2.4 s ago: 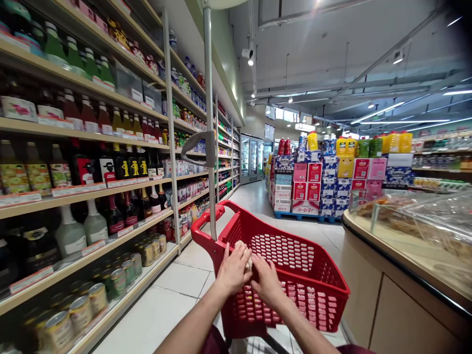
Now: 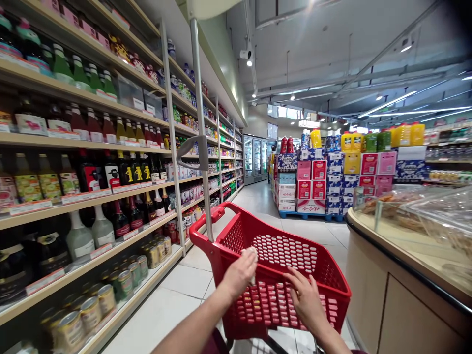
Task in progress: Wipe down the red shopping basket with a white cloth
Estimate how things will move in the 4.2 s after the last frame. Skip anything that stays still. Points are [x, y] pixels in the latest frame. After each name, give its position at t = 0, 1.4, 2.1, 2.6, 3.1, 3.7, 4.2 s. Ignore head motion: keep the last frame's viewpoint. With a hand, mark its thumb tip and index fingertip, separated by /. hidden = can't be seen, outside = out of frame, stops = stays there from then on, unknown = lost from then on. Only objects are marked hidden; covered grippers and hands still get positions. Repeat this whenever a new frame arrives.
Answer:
white cloth: [252, 259] [320, 281] [294, 272] [310, 272] [301, 262] [348, 275] [305, 266]
left hand: [240, 260]/[251, 255] [243, 268]/[246, 248] [249, 274]/[249, 249] [250, 274]/[251, 249] [250, 274]/[251, 249] [251, 275]/[252, 250] [254, 278]/[254, 252]
right hand: [297, 284]/[286, 273] [320, 285]/[305, 265] [318, 286]/[298, 263] [310, 279]/[305, 261] [322, 282]/[308, 262] [335, 283]/[327, 269] [318, 283]/[308, 267]

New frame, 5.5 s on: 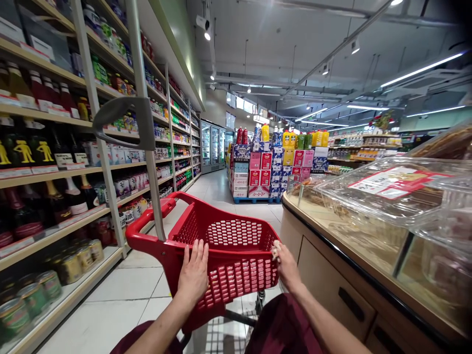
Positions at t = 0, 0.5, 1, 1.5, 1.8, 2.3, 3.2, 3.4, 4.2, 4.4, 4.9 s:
white cloth: [275, 251] [244, 251] [246, 250] [205, 248] [169, 248] [159, 246] [196, 267] [204, 257] [248, 276] [254, 242] [271, 269]
red shopping basket cart: [214, 254] [214, 254] [219, 259] [212, 265] [210, 266] [211, 270] [222, 260] [217, 248] stops
left hand: [205, 272]/[206, 246] [206, 273]/[207, 246] [210, 273]/[213, 248] [151, 269]/[153, 241] [148, 272]/[155, 241] [146, 273]/[154, 242] [152, 266]/[157, 237] [184, 271]/[191, 244] [229, 280]/[236, 256] [237, 275]/[244, 253] [249, 274]/[258, 254]
right hand: [273, 254]/[267, 244] [259, 259]/[249, 247] [258, 259]/[247, 247] [204, 254]/[198, 240] [172, 256]/[157, 244] [175, 241]/[151, 238] [202, 279]/[189, 271] [209, 274]/[196, 267] [249, 275]/[240, 267] [257, 267]/[248, 256] [276, 270]/[267, 258]

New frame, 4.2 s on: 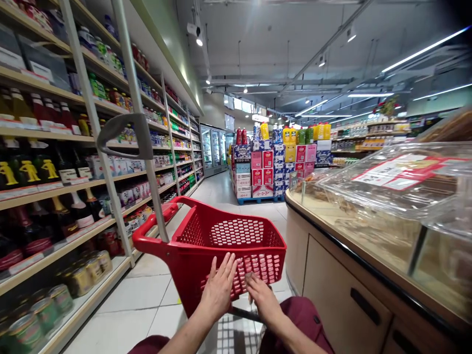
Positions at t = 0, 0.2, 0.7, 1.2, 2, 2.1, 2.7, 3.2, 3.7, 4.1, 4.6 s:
white cloth: [250, 281] [255, 244] [275, 272] [273, 242] [259, 246] [257, 265] [229, 243] [226, 272] [200, 254] [155, 214] [143, 188]
left hand: [230, 286]/[236, 261] [239, 281]/[245, 257] [251, 279]/[259, 257] [237, 277]/[244, 255] [229, 283]/[235, 258] [227, 284]/[234, 259] [212, 284]/[217, 260] [200, 290]/[207, 264] [199, 283]/[207, 261] [132, 274]/[132, 251] [134, 264]/[141, 238]
right hand: [251, 280]/[241, 271] [259, 271]/[250, 260] [281, 273]/[270, 261] [276, 266]/[267, 255] [263, 268]/[253, 260] [256, 272]/[247, 266] [234, 270]/[225, 265] [227, 276]/[217, 276] [206, 271]/[201, 268] [164, 242]/[149, 232] [154, 212]/[137, 210]

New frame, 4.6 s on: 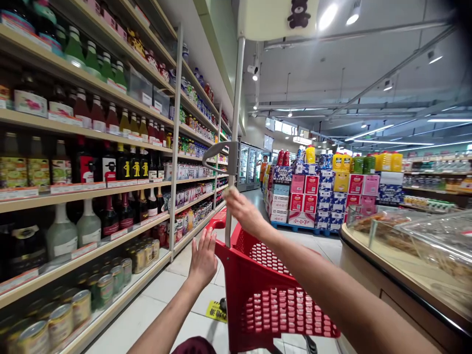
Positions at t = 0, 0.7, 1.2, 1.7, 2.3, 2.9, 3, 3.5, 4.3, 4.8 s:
white cloth: [229, 194] [245, 255] [285, 290] [320, 281] [353, 284] [322, 311] [314, 277] [297, 280] [272, 291] [255, 248]
left hand: [210, 256]/[215, 235] [223, 294]/[234, 267] [263, 299]/[274, 276] [298, 312]/[308, 289] [320, 322]/[330, 295] [287, 309]/[293, 283] [284, 307]/[288, 282] [277, 311]/[279, 282] [250, 298]/[255, 273] [232, 274]/[237, 250]
right hand: [234, 215]/[222, 210] [248, 281]/[238, 271] [291, 301]/[279, 288] [327, 314]/[313, 295] [363, 323]/[347, 298] [327, 316]/[313, 299] [322, 307]/[309, 289] [301, 301]/[288, 287] [274, 296]/[261, 286] [258, 272]/[248, 258]

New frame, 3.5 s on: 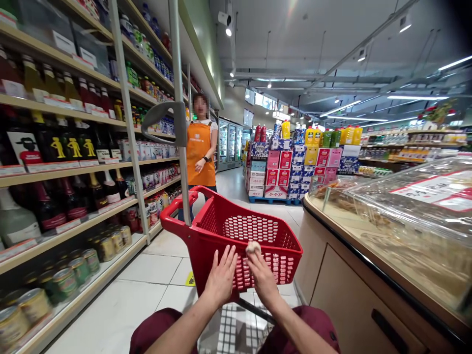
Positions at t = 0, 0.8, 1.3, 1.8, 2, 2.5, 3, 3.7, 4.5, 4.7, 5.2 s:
white cloth: [253, 250] [228, 263] [211, 227] [279, 244] [244, 236] [223, 227] [238, 225] [303, 226] [267, 216] [253, 212] [247, 216]
red shopping basket cart: [237, 244] [237, 244] [237, 244] [234, 245] [237, 244] [244, 240] [247, 237] [254, 240] [242, 235] [240, 232] [228, 233]
left hand: [233, 279]/[237, 254] [207, 273]/[213, 250] [187, 255]/[192, 232] [188, 228]/[187, 223] [194, 228]/[191, 224] [215, 233]/[214, 232] [236, 241]/[232, 240] [253, 229]/[245, 215] [268, 223]/[266, 207] [247, 217]/[252, 211] [239, 217]/[243, 213]
right hand: [255, 267]/[244, 257] [230, 268]/[218, 261] [213, 250]/[203, 237] [276, 244]/[268, 237] [250, 241]/[244, 230] [231, 235]/[227, 220] [244, 235]/[231, 228] [308, 232]/[296, 219] [279, 206]/[265, 199] [269, 212]/[263, 215] [256, 216]/[254, 204]

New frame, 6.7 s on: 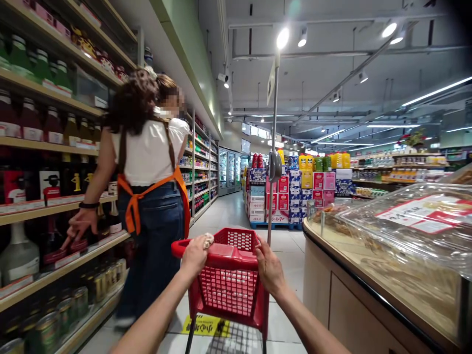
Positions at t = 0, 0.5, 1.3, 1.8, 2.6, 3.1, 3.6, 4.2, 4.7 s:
white cloth: [208, 240] [215, 239] [211, 247] [241, 256] [233, 250] [265, 246] [271, 247] [251, 247] [238, 250]
red shopping basket cart: [229, 270] [235, 268] [233, 275] [233, 273] [239, 270] [237, 270] [234, 271] [232, 269] [228, 271]
left hand: [214, 246]/[221, 241] [221, 246]/[225, 241] [220, 250]/[227, 246] [231, 254]/[239, 247] [230, 250]/[234, 237] [231, 266]/[229, 243] [227, 259]/[225, 244] [237, 258]/[231, 246] [228, 255]/[218, 257]
right hand: [258, 250]/[256, 235] [263, 244]/[262, 231] [269, 248]/[268, 236] [271, 250]/[268, 237] [258, 244]/[254, 233] [271, 247]/[265, 247] [276, 250]/[271, 247] [259, 253]/[252, 244] [246, 254]/[240, 245]

